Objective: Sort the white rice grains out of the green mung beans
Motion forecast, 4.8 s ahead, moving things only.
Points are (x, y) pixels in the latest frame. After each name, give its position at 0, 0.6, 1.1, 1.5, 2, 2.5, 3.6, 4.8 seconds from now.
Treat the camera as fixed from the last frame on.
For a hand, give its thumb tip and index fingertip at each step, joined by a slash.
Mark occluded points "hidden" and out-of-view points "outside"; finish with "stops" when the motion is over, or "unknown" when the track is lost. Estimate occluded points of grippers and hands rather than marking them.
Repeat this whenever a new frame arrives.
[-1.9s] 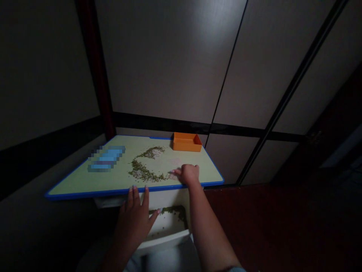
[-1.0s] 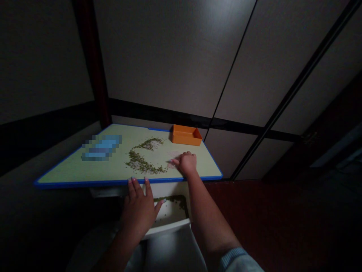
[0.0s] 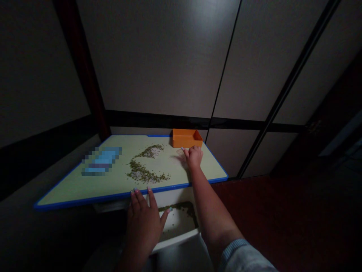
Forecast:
clear pink plastic scraper: (183, 159) (172, 163) (171, 160) (171, 162) (163, 167) (169, 167) (167, 172) (163, 172)
right hand: (183, 149)/(187, 154) (170, 156)/(176, 158) (172, 152)/(176, 155) (173, 153)/(176, 157) (162, 159)/(169, 161) (171, 157)/(175, 162) (165, 161)/(171, 167) (162, 161)/(168, 168)

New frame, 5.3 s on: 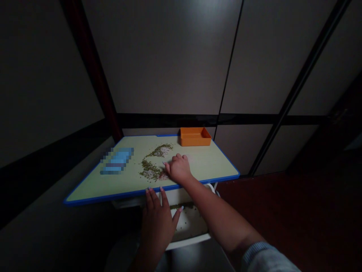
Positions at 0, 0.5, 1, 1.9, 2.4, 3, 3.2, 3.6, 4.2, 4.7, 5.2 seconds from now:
clear pink plastic scraper: (165, 174) (182, 162) (176, 167) (176, 172) (174, 175) (171, 177) (170, 173) (178, 166) (178, 171) (183, 170) (187, 171)
right hand: (164, 165)/(170, 166) (184, 151)/(188, 158) (176, 157)/(183, 162) (175, 160)/(183, 166) (172, 164)/(180, 170) (166, 168)/(175, 172) (169, 164)/(177, 167) (178, 156)/(183, 162) (176, 160)/(183, 167) (178, 160)/(186, 169) (184, 162)/(192, 169)

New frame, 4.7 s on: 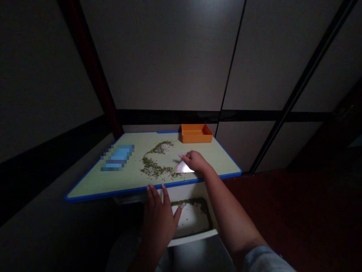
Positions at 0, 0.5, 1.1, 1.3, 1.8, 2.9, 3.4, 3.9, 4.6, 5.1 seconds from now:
right hand: (179, 156)/(187, 166) (185, 158)/(193, 166) (187, 158)/(194, 166) (186, 159)/(193, 167) (182, 162)/(190, 169) (180, 164)/(189, 170) (180, 164)/(188, 170) (181, 164)/(189, 168) (184, 162)/(190, 169) (179, 161)/(186, 165)

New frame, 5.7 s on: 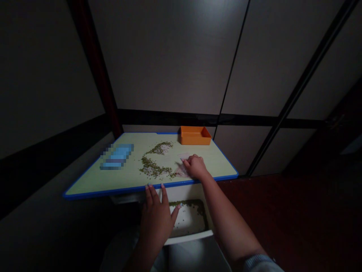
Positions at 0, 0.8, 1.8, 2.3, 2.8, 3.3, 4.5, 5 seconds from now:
clear pink plastic scraper: (182, 171) (177, 175) (182, 166) (183, 169) (179, 173) (176, 173) (176, 169) (174, 173)
right hand: (182, 160)/(187, 167) (176, 162)/(182, 167) (183, 156)/(189, 161) (184, 158)/(188, 165) (179, 162)/(185, 166) (177, 162)/(183, 167) stops

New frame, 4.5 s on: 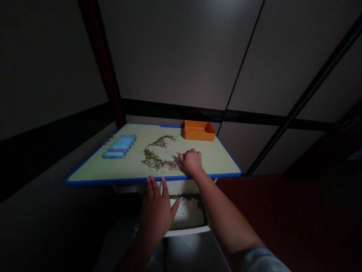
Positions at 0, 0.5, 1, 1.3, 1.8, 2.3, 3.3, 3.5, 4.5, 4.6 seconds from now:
clear pink plastic scraper: (178, 163) (176, 167) (177, 165) (173, 167) (169, 166) (171, 166) (170, 166) (168, 167) stops
right hand: (178, 154)/(185, 158) (177, 156)/(183, 161) (178, 154)/(184, 160) (174, 155)/(181, 160) (171, 154)/(179, 159) (174, 154)/(181, 161) (172, 154)/(179, 159) (171, 156)/(178, 161) stops

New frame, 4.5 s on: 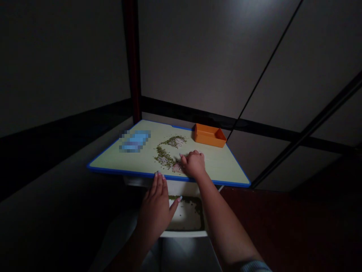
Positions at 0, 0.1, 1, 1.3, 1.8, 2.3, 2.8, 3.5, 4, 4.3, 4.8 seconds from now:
clear pink plastic scraper: (178, 167) (178, 168) (177, 169) (176, 170) (178, 168) (172, 169) (175, 168) (172, 160) (172, 158) (174, 157) (177, 155)
left hand: (179, 198)/(166, 178) (178, 198)/(166, 178) (177, 196)/(165, 177) (176, 197)/(163, 178) (176, 197)/(163, 177) (176, 197)/(162, 178) (177, 197)/(161, 177) (173, 193)/(168, 174) (142, 139)/(139, 133) (126, 134)/(135, 126) (130, 159)/(153, 149)
right hand: (182, 155)/(187, 162) (181, 156)/(186, 163) (181, 158)/(185, 166) (177, 159)/(182, 167) (181, 156)/(185, 164) (175, 161)/(179, 168) (177, 160)/(182, 165) (177, 152)/(177, 160) (177, 152)/(177, 159) (179, 150)/(179, 157) (183, 149)/(181, 157)

